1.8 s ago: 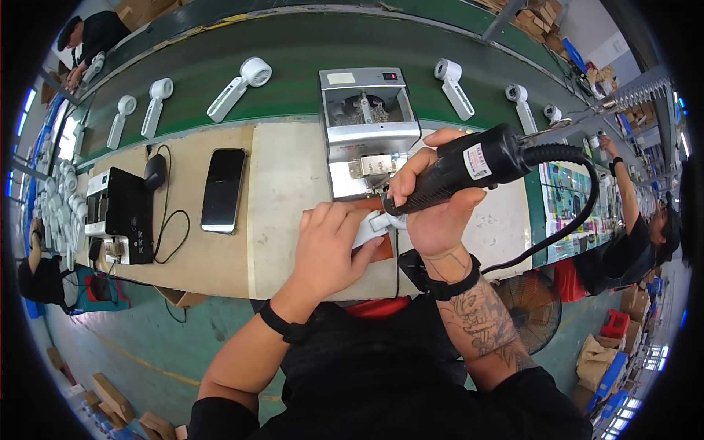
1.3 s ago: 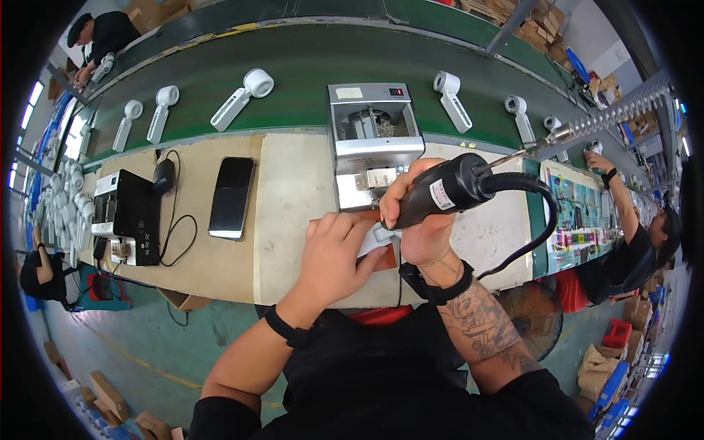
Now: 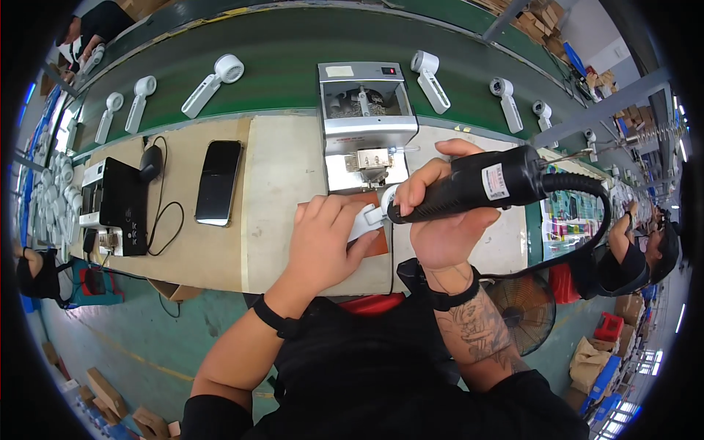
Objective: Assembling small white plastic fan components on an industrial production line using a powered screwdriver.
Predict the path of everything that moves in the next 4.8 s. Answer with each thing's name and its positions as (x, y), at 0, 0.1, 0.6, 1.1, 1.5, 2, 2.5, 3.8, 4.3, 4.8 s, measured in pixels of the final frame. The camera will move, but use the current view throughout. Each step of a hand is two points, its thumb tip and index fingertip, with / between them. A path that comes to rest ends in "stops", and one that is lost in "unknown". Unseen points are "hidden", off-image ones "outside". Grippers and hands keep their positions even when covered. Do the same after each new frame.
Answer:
black electric screwdriver: (468, 185) (471, 189) (466, 200) (482, 207) (636, 260) (606, 281) (554, 211) (464, 116) (464, 116) (470, 145)
white handheld fan: (372, 217) (373, 217) (375, 216) (377, 227) (296, 168) (291, 50) (278, 53) stops
left hand: (368, 239)/(368, 208) (369, 239)/(369, 208) (373, 237)/(373, 210) (373, 242)/(375, 212) (264, 195)/(272, 168) (285, 78)/(279, 72) (317, 263)/(311, 263) (341, 348)/(331, 339) (312, 244)/(301, 258) (318, 229)/(309, 245)
right hand: (507, 219)/(440, 141) (508, 225)/(441, 148) (482, 242)/(427, 168) (500, 244)/(443, 173) (602, 287)/(579, 236) (562, 296)/(560, 257) (523, 220)/(529, 213) (421, 344)/(429, 338) (447, 347)/(461, 309) (504, 230)/(554, 175)

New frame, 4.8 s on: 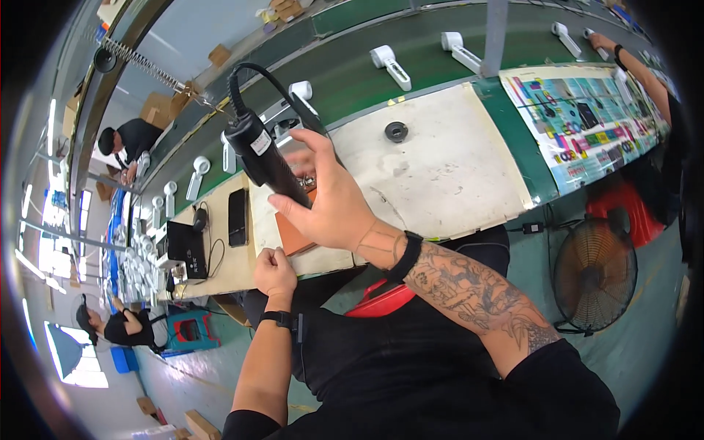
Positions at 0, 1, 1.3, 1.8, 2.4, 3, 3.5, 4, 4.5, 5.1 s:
black electric screwdriver: (264, 159) outside hidden hidden (359, 126) (291, 161) stops
left hand: (281, 250)/(281, 263) (282, 255)/(281, 264) (278, 256)/(279, 266) (276, 248)/(276, 259) (286, 246)/(282, 256) (290, 242)/(285, 253) (291, 241)/(286, 252) (261, 233)/(257, 239) (247, 238)/(232, 231) (229, 216)/(224, 214)
right hand: (287, 198)/(307, 132) (552, 20)/(563, 4) unknown

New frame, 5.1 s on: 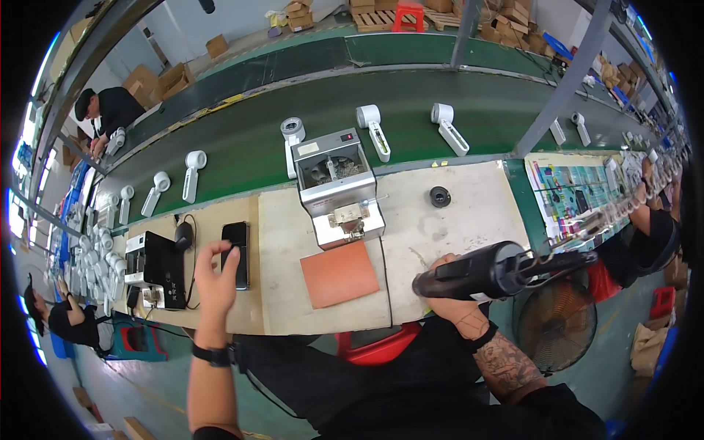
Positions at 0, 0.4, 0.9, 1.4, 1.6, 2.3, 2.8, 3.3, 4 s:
white handheld fan: (292, 141) (292, 141) (274, 140) (243, 175) (238, 187) (270, 241) (319, 282) (313, 290) (306, 267)
left hand: (242, 254)/(234, 249) (278, 159)/(272, 167) (282, 154)/(274, 156) (233, 174)/(240, 175) (219, 188)/(234, 186) (247, 246)/(268, 235) (299, 301)/(313, 271) (293, 316)/(305, 283) (327, 289)/(310, 273)
right hand: (430, 279)/(440, 279) (427, 289)/(435, 271) (426, 278)/(436, 278) (428, 281)/(435, 277) (427, 281)/(428, 269) (426, 283)/(430, 277) (320, 329)/(343, 309) (335, 333)/(332, 309) (386, 348)/(389, 323)

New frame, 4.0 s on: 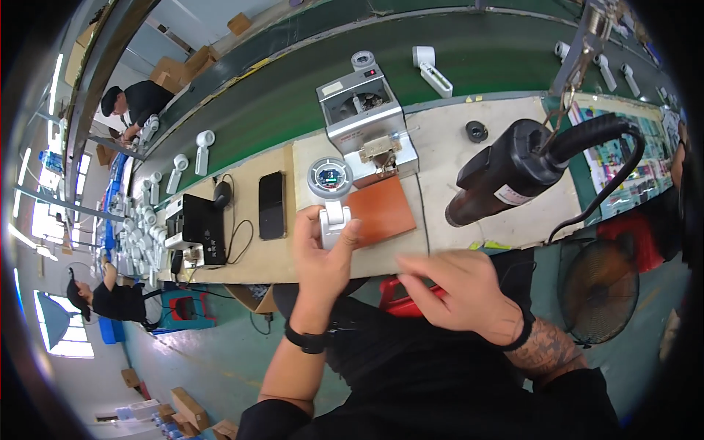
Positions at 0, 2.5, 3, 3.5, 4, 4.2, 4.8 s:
black electric screwdriver: (504, 174) (598, 147) (607, 121) (531, 114) (387, 96) (389, 103) (420, 113)
white handheld fan: (332, 199) hidden (383, 203) (393, 194) (396, 200) (390, 200) (394, 194)
left hand: (355, 223)/(339, 209) (360, 285)/(362, 268) (373, 231)/(372, 215) (388, 216)/(384, 192) (397, 221)/(400, 203) (393, 219)/(393, 201) (393, 213)/(386, 190)
right hand: (417, 286)/(418, 255) (615, 126)/(611, 123) (579, 98)/(596, 84) (577, 103)/(488, 80) (396, 90)/(360, 84) (408, 103)/(363, 91) (450, 110)/(386, 103)

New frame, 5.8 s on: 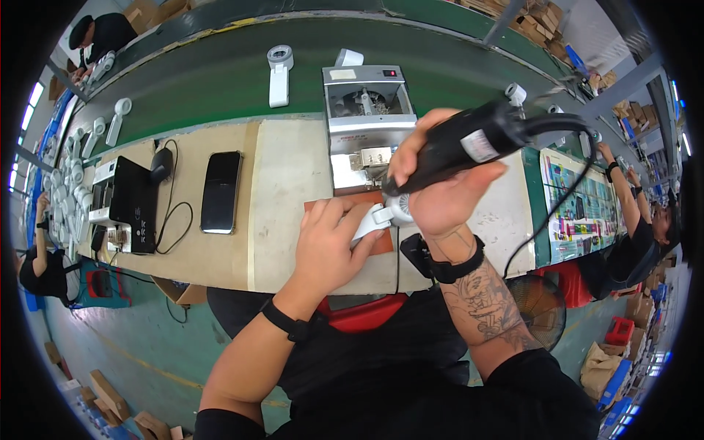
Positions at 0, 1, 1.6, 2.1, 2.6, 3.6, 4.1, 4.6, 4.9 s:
black electric screwdriver: (454, 147) (465, 172) (467, 176) (454, 178) (589, 244) (569, 264) (557, 253) (575, 275) (578, 270)
white handheld fan: (382, 216) (381, 217) (382, 216) (379, 220) (411, 250) (190, 87) (175, 87) stops
white handheld fan: (279, 74) (279, 74) (279, 74) (279, 74) (279, 74) (279, 74) (283, 16) (282, 39) (455, 180)
left hand: (377, 234)/(374, 208) (378, 235)/(375, 209) (378, 234)/(375, 210) (378, 234)/(375, 207) (383, 258)/(386, 250) (198, 107)/(185, 104) (241, 89)/(219, 88) (206, 95)/(212, 98) (256, 207)/(260, 196)
right hand: (522, 178)/(420, 126) (528, 194)/(432, 151) (527, 196)/(434, 153) (503, 210)/(417, 165) (642, 286)/(601, 197) (588, 277)/(564, 245) (577, 265)/(552, 240) (586, 288)/(554, 258) (593, 296)/(557, 245)

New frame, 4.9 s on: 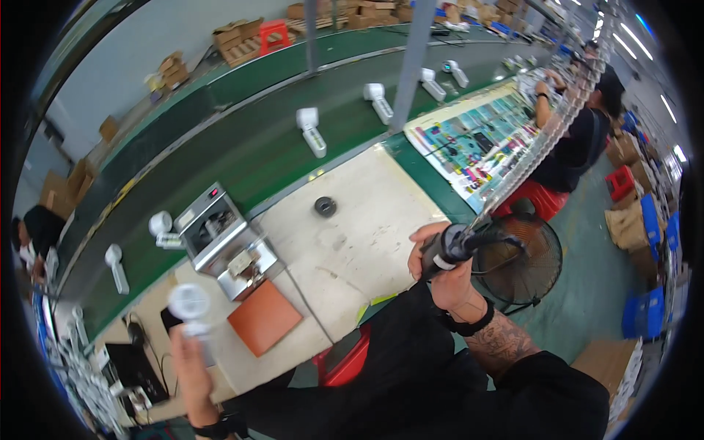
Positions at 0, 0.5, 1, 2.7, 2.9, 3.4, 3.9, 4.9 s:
black electric screwdriver: (447, 250) (285, 218) (254, 228) (269, 216) (269, 231) (304, 258) (308, 276) (454, 240)
white handheld fan: (191, 315) (299, 318) (302, 308) (307, 294) (305, 297) (302, 303) (299, 307) (318, 323)
left hand: (194, 337)/(195, 328) (303, 327)/(292, 318) (314, 323)/(298, 308) (321, 309)/(299, 296) (320, 312)/(299, 299) (319, 312)/(298, 299) (318, 311)/(297, 296) (322, 332)/(300, 322)
right hand: (471, 269)/(418, 236) (379, 209)/(248, 207) (284, 221)/(237, 215) (329, 217)/(246, 212) (310, 222)/(250, 221) (362, 242)/(275, 246) (353, 298)/(285, 265) (536, 229)/(429, 212)

